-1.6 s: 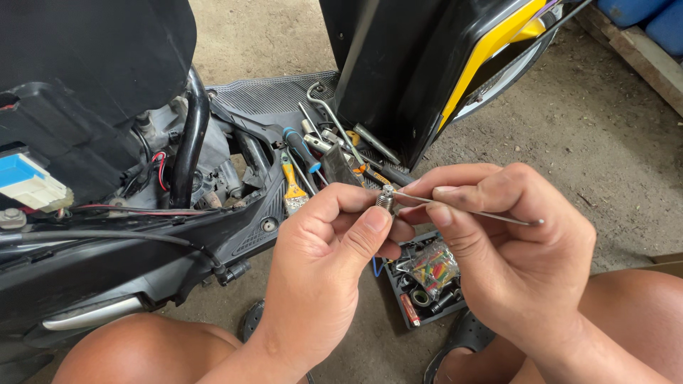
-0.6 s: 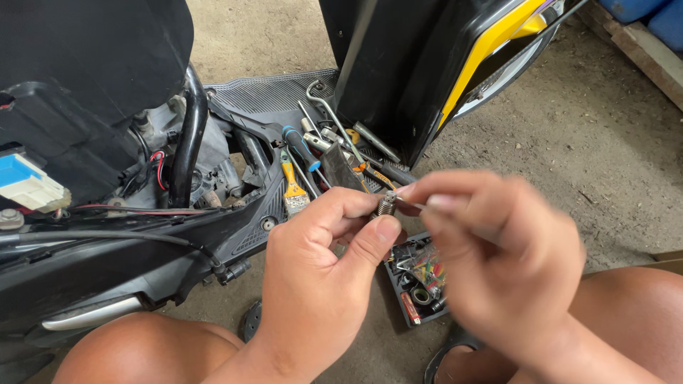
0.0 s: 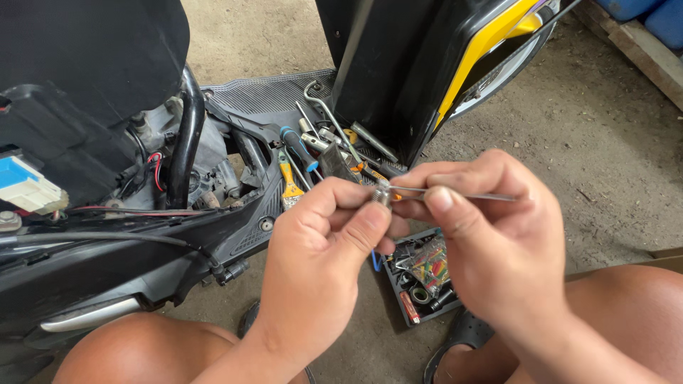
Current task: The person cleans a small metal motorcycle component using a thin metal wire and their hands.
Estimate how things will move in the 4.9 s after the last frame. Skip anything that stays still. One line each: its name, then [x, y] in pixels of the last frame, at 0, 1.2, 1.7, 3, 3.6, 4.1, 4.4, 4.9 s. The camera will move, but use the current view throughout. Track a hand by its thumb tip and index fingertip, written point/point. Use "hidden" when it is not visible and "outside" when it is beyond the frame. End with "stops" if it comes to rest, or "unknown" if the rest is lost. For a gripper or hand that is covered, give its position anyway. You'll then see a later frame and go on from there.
small threaded metal sensor plug: [381, 196] [383, 204] [385, 209] [376, 199] [382, 203] [381, 211] [385, 210] [380, 200]
thin bent metal wire: [457, 194] [460, 214] [455, 210] [471, 213] [468, 214] [465, 226] [446, 258] [467, 213]
left hand: [379, 208]/[389, 211] [388, 218]/[392, 211] [393, 221]/[392, 214] [369, 207]/[386, 207] [385, 219]/[387, 212] [399, 229]/[383, 221] [394, 221]/[378, 214] [381, 214]/[383, 215]
right hand: [438, 195]/[449, 195] [432, 203]/[451, 210] [435, 204]/[449, 209] [447, 217]/[455, 215] [438, 214]/[450, 221] [428, 221]/[449, 224] [412, 224]/[438, 241] [439, 211]/[453, 221]

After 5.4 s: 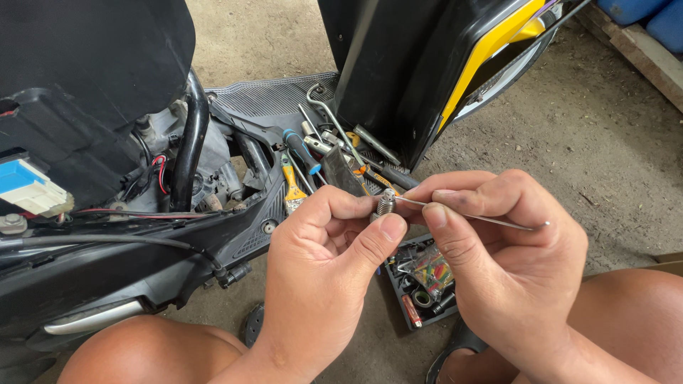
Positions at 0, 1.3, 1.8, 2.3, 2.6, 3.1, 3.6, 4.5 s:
small threaded metal sensor plug: [384, 205] [376, 208] [376, 214] [377, 219] [379, 219] [385, 223] [378, 213] [378, 220]
thin bent metal wire: [470, 215] [466, 211] [462, 218] [459, 237] [457, 238] [452, 248] [465, 199] [452, 232]
left hand: [396, 223]/[383, 219] [399, 223]/[384, 192] [402, 230]/[386, 199] [402, 223]/[377, 207] [401, 223]/[377, 206] [401, 226]/[380, 209] [401, 225]/[389, 204] [401, 223]/[381, 209]
right hand: [440, 215]/[457, 227] [436, 212]/[448, 221] [431, 214]/[448, 228] [421, 213]/[442, 228] [429, 215]/[447, 241] [418, 218]/[441, 238] [440, 202]/[452, 199] [415, 210]/[430, 226]

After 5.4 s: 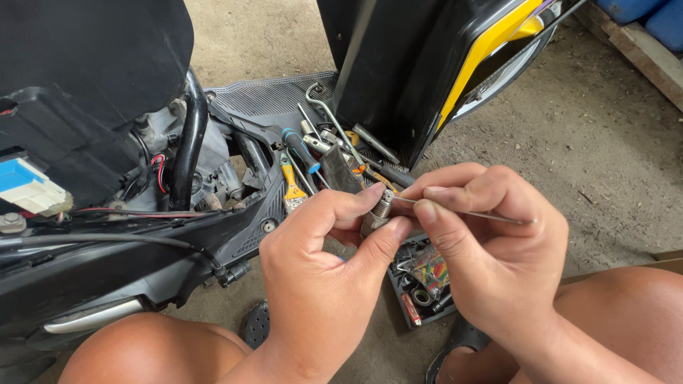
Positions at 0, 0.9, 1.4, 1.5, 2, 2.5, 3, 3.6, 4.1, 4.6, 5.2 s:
small threaded metal sensor plug: [377, 213] [352, 186] [368, 192] [391, 192] [374, 212] [351, 231] [368, 189] [382, 198] [387, 204] stops
thin bent metal wire: [464, 211] [427, 207] [434, 213] [431, 216] [416, 230] [401, 244] [446, 199] [490, 184] [470, 205] [476, 219] [486, 197]
left hand: [403, 219]/[379, 197] [348, 188]/[361, 175] [358, 193]/[374, 178] [322, 179]/[366, 160] [261, 171]/[354, 140] [277, 171]/[358, 145] [379, 206]/[387, 181] [395, 219]/[394, 184] [401, 227]/[398, 187] [406, 225]/[389, 183] [405, 227]/[399, 196]
right hand: [427, 210]/[445, 220] [439, 200]/[404, 194] [380, 223]/[390, 197] [392, 222]/[401, 193] [402, 218]/[430, 209] [371, 252]/[380, 238] [407, 207]/[406, 213] [471, 189]/[466, 172] [446, 203]/[453, 200] [437, 201]/[460, 218] [459, 200]/[471, 206]

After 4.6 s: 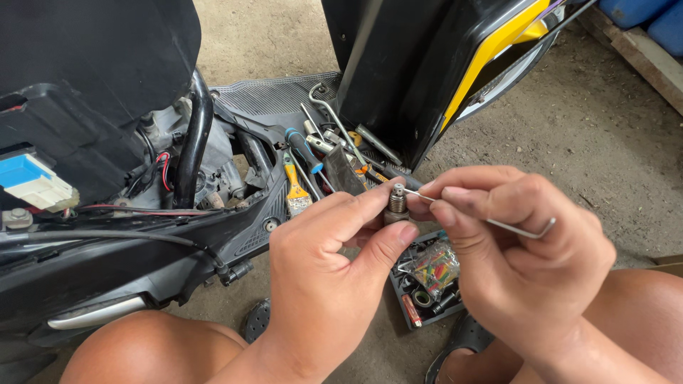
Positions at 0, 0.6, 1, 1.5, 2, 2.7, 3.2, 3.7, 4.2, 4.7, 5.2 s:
small threaded metal sensor plug: [397, 207] [397, 206] [395, 210] [399, 221] [411, 224] [383, 203] [388, 208] [391, 213] [388, 214] [390, 213] [387, 205]
thin bent metal wire: [482, 219] [493, 197] [483, 204] [478, 199] [495, 196] [482, 209] [475, 214] [474, 223] [472, 224] [472, 208] [467, 198]
left hand: [412, 224]/[396, 182] [411, 226]/[405, 195] [410, 226]/[401, 203] [411, 239]/[399, 210] [424, 248]/[422, 225] [400, 219]/[401, 201] [406, 226]/[396, 202] [413, 226]/[396, 204] [409, 230]/[400, 217] [411, 227]/[387, 211] [406, 220]/[396, 207]
right hand: [444, 200]/[466, 218] [466, 199]/[478, 206] [450, 200]/[461, 210] [450, 200]/[470, 202] [471, 205]/[483, 209] [454, 216]/[469, 221] [444, 210]/[460, 225] [440, 215]/[462, 228] [439, 214]/[460, 234] [444, 203]/[462, 210] [442, 205]/[453, 209]

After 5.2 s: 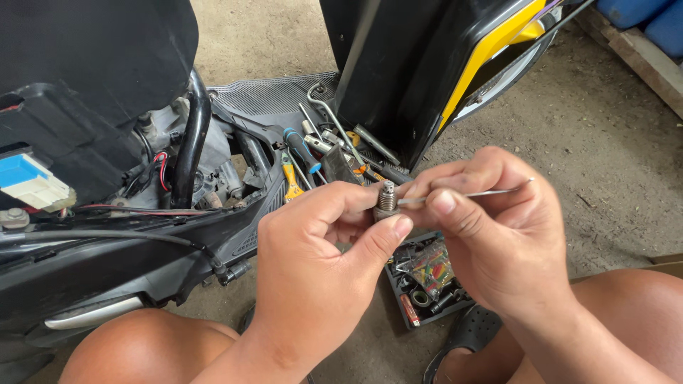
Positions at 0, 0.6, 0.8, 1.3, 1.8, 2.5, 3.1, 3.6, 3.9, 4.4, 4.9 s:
thin bent metal wire: [466, 195] [470, 203] [471, 206] [469, 209] [469, 212] [465, 214] [464, 215] [473, 211] [470, 217] [464, 230] [474, 205]
right hand: [441, 203]/[451, 206] [442, 200]/[458, 213] [436, 205]/[456, 212] [441, 203]/[460, 219] [435, 209]/[453, 221] [436, 204]/[452, 221] [429, 207]/[448, 226] [445, 206]/[465, 212] [436, 211]/[452, 225] [430, 203]/[453, 226] [440, 202]/[457, 210]

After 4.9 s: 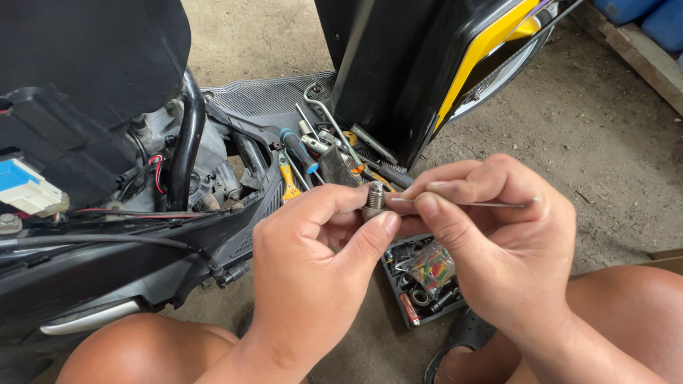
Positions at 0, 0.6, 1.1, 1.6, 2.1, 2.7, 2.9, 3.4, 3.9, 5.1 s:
small threaded metal sensor plug: [374, 203] [383, 206] [390, 214] [385, 205] [382, 206] [390, 206] [371, 191] [370, 184] [356, 223] [390, 187]
thin bent metal wire: [464, 204] [468, 203] [469, 195] [467, 193] [463, 202] [468, 179] [463, 186] [424, 208] hidden [442, 200]
left hand: [390, 217]/[376, 202] [395, 223]/[390, 200] [399, 231]/[392, 208] [393, 223]/[388, 204] [394, 222]/[390, 201] [395, 222]/[391, 202] [377, 203]/[382, 187] [368, 196]/[376, 163] [259, 169]/[344, 133] [349, 190]/[377, 150]
right hand: [430, 202]/[448, 210] [436, 199]/[455, 210] [441, 197]/[453, 200] [436, 191]/[453, 195] [430, 199]/[445, 211] [437, 188]/[451, 189] [456, 176]/[451, 161] [380, 217]/[385, 188] [409, 222]/[398, 203] [406, 209]/[415, 198]

